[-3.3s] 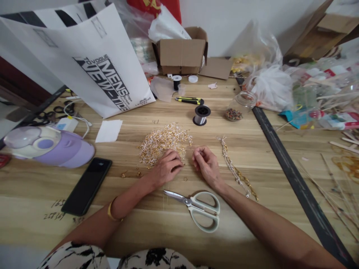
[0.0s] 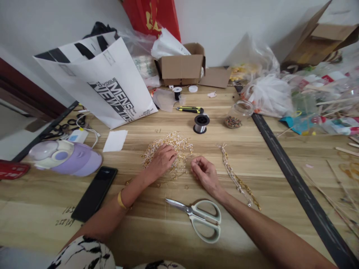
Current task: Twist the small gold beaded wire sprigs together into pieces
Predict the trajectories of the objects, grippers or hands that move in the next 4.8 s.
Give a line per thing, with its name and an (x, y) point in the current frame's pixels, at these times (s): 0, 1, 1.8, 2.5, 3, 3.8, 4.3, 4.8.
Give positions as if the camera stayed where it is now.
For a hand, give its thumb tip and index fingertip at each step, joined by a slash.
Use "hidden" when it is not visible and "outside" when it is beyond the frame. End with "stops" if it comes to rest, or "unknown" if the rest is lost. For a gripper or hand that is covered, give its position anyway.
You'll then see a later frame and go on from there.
left hand: (177, 156)/(177, 158) (179, 157)/(178, 159) (186, 172)/(186, 174) stops
right hand: (191, 163)/(193, 167) (192, 163)/(193, 166) (194, 160)/(195, 164) (193, 159)/(196, 164) (194, 160)/(195, 163) (197, 158)/(198, 162) stops

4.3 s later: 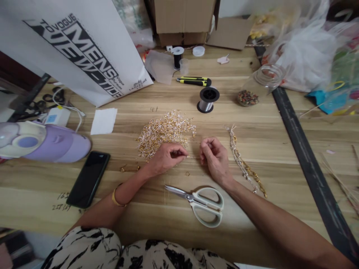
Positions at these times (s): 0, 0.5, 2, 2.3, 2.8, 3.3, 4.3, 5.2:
thin gold beaded wire piece: (201, 143) (201, 144) (194, 149) (190, 152) (190, 152) (198, 145) (195, 148) (187, 155)
small gold beaded sprig: hidden hidden hidden hidden hidden hidden (185, 143) (184, 153)
left hand: (185, 157)/(188, 157) (187, 158)/(188, 158) (190, 156)/(188, 159) (188, 151)/(187, 155) (188, 151)/(186, 155) (191, 137)/(191, 139) (184, 142)/(184, 144) (183, 154)/(184, 155)
right hand: (202, 143)/(203, 147) (202, 143)/(203, 148) (195, 149)/(196, 152) (190, 155)/(190, 158) (190, 156)/(190, 158) (198, 146)/(199, 149) (195, 150)/(196, 153) (190, 162)/(190, 163)

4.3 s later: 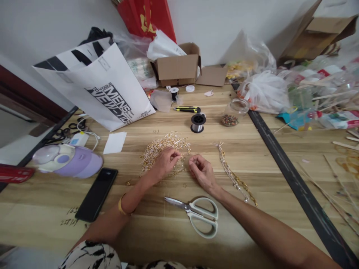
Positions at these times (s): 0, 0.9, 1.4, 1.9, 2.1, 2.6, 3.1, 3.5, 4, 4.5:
thin gold beaded wire piece: (188, 161) (183, 167) stops
small gold beaded sprig: (181, 157) (180, 166) stops
left hand: (180, 156)/(180, 158) (180, 166)/(180, 168) stops
right hand: (189, 162)/(190, 165) (185, 172)/(185, 174) stops

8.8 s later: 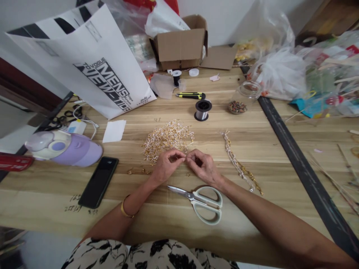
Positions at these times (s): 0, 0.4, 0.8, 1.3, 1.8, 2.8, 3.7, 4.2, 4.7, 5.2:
left hand: (185, 159)/(185, 159) (185, 157)/(185, 160) (186, 157)/(183, 162) (184, 156)/(182, 161) (184, 158)/(183, 163) (182, 158)/(182, 163) (183, 147)/(186, 148) (186, 145)/(185, 147) stops

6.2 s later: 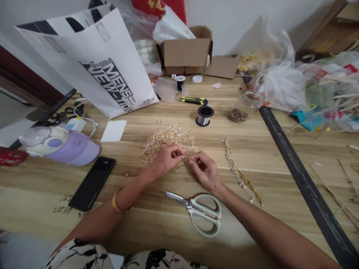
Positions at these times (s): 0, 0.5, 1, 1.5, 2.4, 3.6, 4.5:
thin gold beaded wire piece: (188, 159) (187, 162) (187, 162) (187, 165) (186, 166) (185, 163) (185, 162)
small gold beaded sprig: (185, 155) (185, 161) (184, 161) (185, 164) (185, 165) (184, 163) (184, 162)
left hand: (184, 156)/(184, 157) (185, 162)/(185, 163) (183, 162)/(183, 163) (184, 164)/(184, 165) (185, 166)/(185, 166) (184, 164)/(183, 164) (185, 163)/(184, 163)
right hand: (191, 162)/(190, 164) (189, 164)/(189, 166) (189, 164)/(189, 166) (189, 167)/(189, 168) (189, 169)/(187, 169) (188, 166)/(186, 167) (187, 166)/(186, 168)

